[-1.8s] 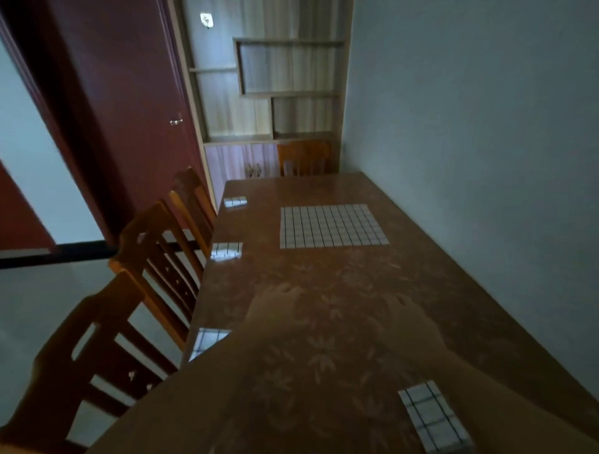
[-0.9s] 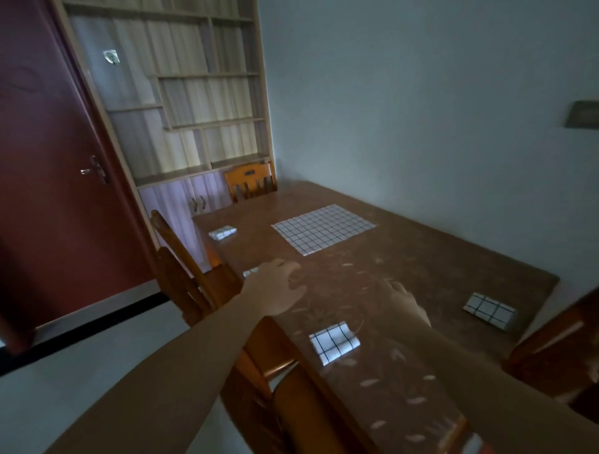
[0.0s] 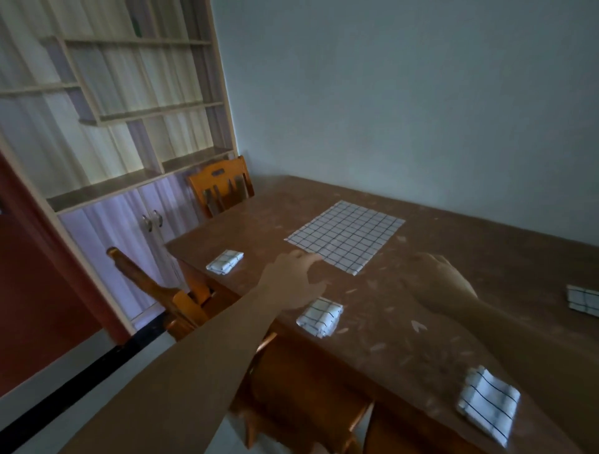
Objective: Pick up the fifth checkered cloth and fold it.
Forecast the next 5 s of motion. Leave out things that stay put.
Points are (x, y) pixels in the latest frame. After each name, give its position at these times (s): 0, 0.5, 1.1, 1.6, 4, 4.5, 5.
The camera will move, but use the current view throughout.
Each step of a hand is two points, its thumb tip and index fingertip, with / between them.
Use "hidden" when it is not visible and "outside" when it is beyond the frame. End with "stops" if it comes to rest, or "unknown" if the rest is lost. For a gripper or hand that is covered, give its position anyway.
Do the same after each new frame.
white checkered cloth: (346, 235) (346, 235) (344, 236) (336, 249) (298, 258) (287, 231) (269, 217)
left hand: (328, 279)/(320, 254) (302, 231)/(304, 219) (315, 242)/(318, 233) (304, 257)/(307, 248) (243, 155)/(253, 163) (233, 141)/(235, 158) (241, 133)/(224, 145)
right hand: (398, 273)/(402, 266) (352, 249)/(360, 245) (339, 254)/(353, 248) (340, 267)/(340, 268) (342, 209)/(348, 223) (359, 214)/(347, 224) (335, 199)/(347, 214)

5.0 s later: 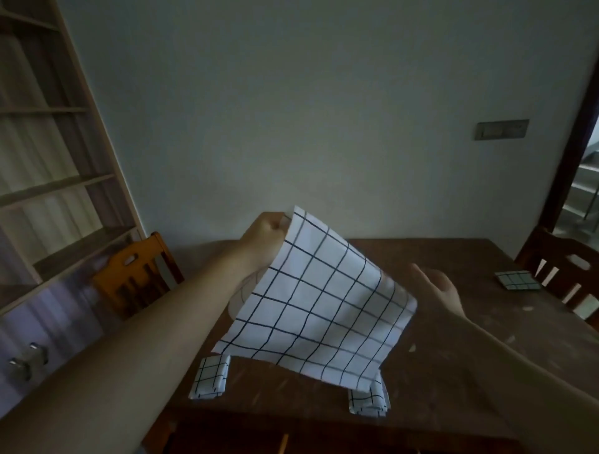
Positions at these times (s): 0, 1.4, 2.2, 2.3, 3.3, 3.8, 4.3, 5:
white checkered cloth: (318, 304) (340, 295) (337, 292) (348, 294) (347, 284) (372, 283) (351, 326) (355, 312)
left hand: (291, 221)/(288, 241) (290, 221)/(289, 223) (278, 203)/(274, 238) (298, 227)/(299, 241) (310, 225)/(310, 237) (313, 256)/(314, 257) (293, 267)/(300, 279) (308, 287)/(290, 252)
right hand: (405, 266)/(409, 276) (392, 202)/(384, 214) (397, 203)/(393, 211) (400, 198)/(396, 210) (397, 229)/(398, 240) (407, 233)/(430, 251) (400, 279)/(392, 279) (412, 274)/(418, 247)

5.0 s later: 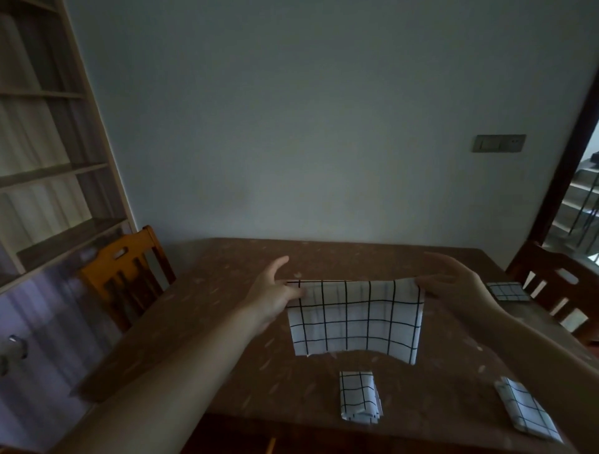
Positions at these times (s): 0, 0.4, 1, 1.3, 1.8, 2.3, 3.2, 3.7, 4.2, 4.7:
white checkered cloth: (356, 318) (362, 323) (357, 308) (360, 315) (357, 308) (377, 316) (357, 310) (376, 310) (374, 313) (379, 314)
left hand: (309, 290)/(292, 254) (308, 290)/(288, 248) (303, 266)/(305, 248) (306, 264)/(301, 244) (302, 270)/(308, 251) (315, 292)/(318, 281) (333, 264)/(339, 265) (335, 245)/(343, 247) (339, 247)/(347, 246) (336, 240)/(348, 243)
right hand: (415, 282)/(422, 254) (417, 277)/(426, 242) (423, 272)/(423, 261) (428, 269)/(424, 255) (426, 288)/(424, 276) (410, 267)/(412, 268) (424, 263)/(423, 264) (430, 252)/(428, 230) (430, 256)/(424, 242) (440, 256)/(434, 247)

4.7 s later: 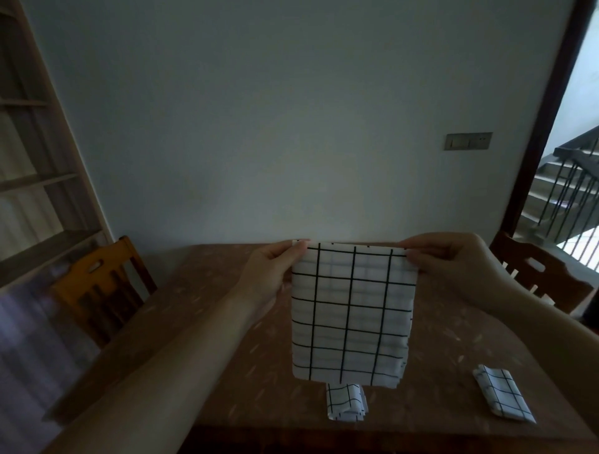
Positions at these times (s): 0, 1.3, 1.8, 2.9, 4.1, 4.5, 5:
white checkered cloth: (352, 314) (356, 296) (352, 272) (362, 289) (347, 302) (365, 316) (364, 313)
left hand: (308, 243)/(320, 245) (314, 286)/(314, 293) (315, 246)/(321, 258) (311, 262)/(323, 278) (318, 240)/(318, 237) (325, 255)/(328, 252) (350, 226)/(340, 246)
right hand: (408, 253)/(401, 245) (372, 225)/(411, 240) (430, 216)/(365, 248) (406, 265)/(389, 275) (375, 246)/(372, 237) (390, 235)/(388, 238) (367, 251)/(392, 279)

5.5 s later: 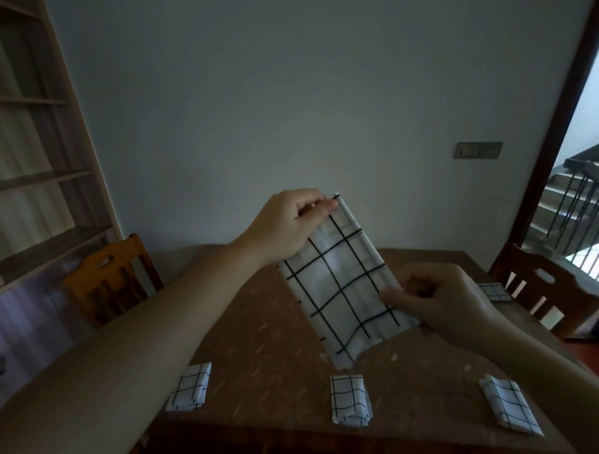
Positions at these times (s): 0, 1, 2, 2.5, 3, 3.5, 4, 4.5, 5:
white checkered cloth: (344, 281) (352, 268) (387, 315) (380, 309) (370, 304) (353, 262) (358, 304) (327, 318) (155, 393)
left hand: (335, 201)/(313, 225) (323, 270)/(334, 266) (359, 283)/(368, 288) (363, 277)/(365, 294) (351, 247)/(347, 274) (314, 232)/(316, 260) (341, 263)/(344, 279) (300, 306)/(307, 324) (127, 422)/(130, 408)
right hand: (380, 292)/(399, 306) (381, 280)/(361, 267) (364, 257)/(384, 282) (365, 249)/(380, 273) (368, 245)/(388, 281) (370, 253)/(358, 277) (368, 279)/(368, 297) (331, 335)/(326, 330) (171, 408)/(160, 405)

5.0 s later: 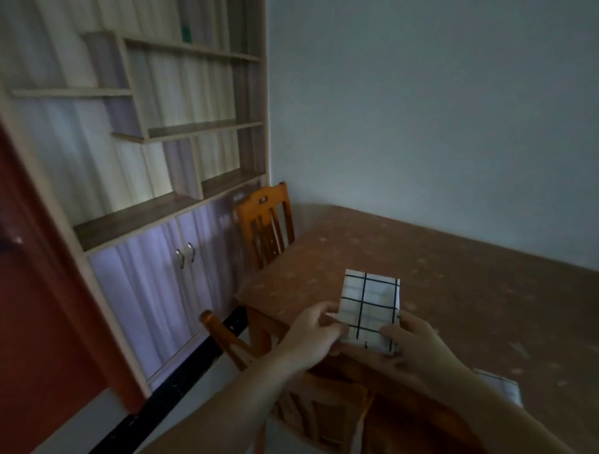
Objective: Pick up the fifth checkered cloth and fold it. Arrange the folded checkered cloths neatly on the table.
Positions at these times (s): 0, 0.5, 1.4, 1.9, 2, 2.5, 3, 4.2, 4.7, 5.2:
white checkered cloth: (369, 309) (265, 261) (308, 245) (312, 237) stops
left hand: (351, 322)/(352, 312) (245, 271)/(251, 264) (298, 246)/(301, 244) (305, 242)/(309, 239) (304, 242)/(308, 239) (302, 243)/(303, 235) (308, 242)/(308, 237) (283, 242)/(287, 235) (276, 286)/(285, 277) (319, 323)/(318, 312)
right hand: (379, 326)/(371, 320) (273, 276)/(270, 270) (310, 252)/(315, 250) (305, 243)/(319, 238) (306, 244)/(319, 240) (312, 248)/(330, 243) (314, 244)/(321, 239) (309, 251)/(322, 241) (316, 311)/(330, 305) (345, 329)/(342, 334)

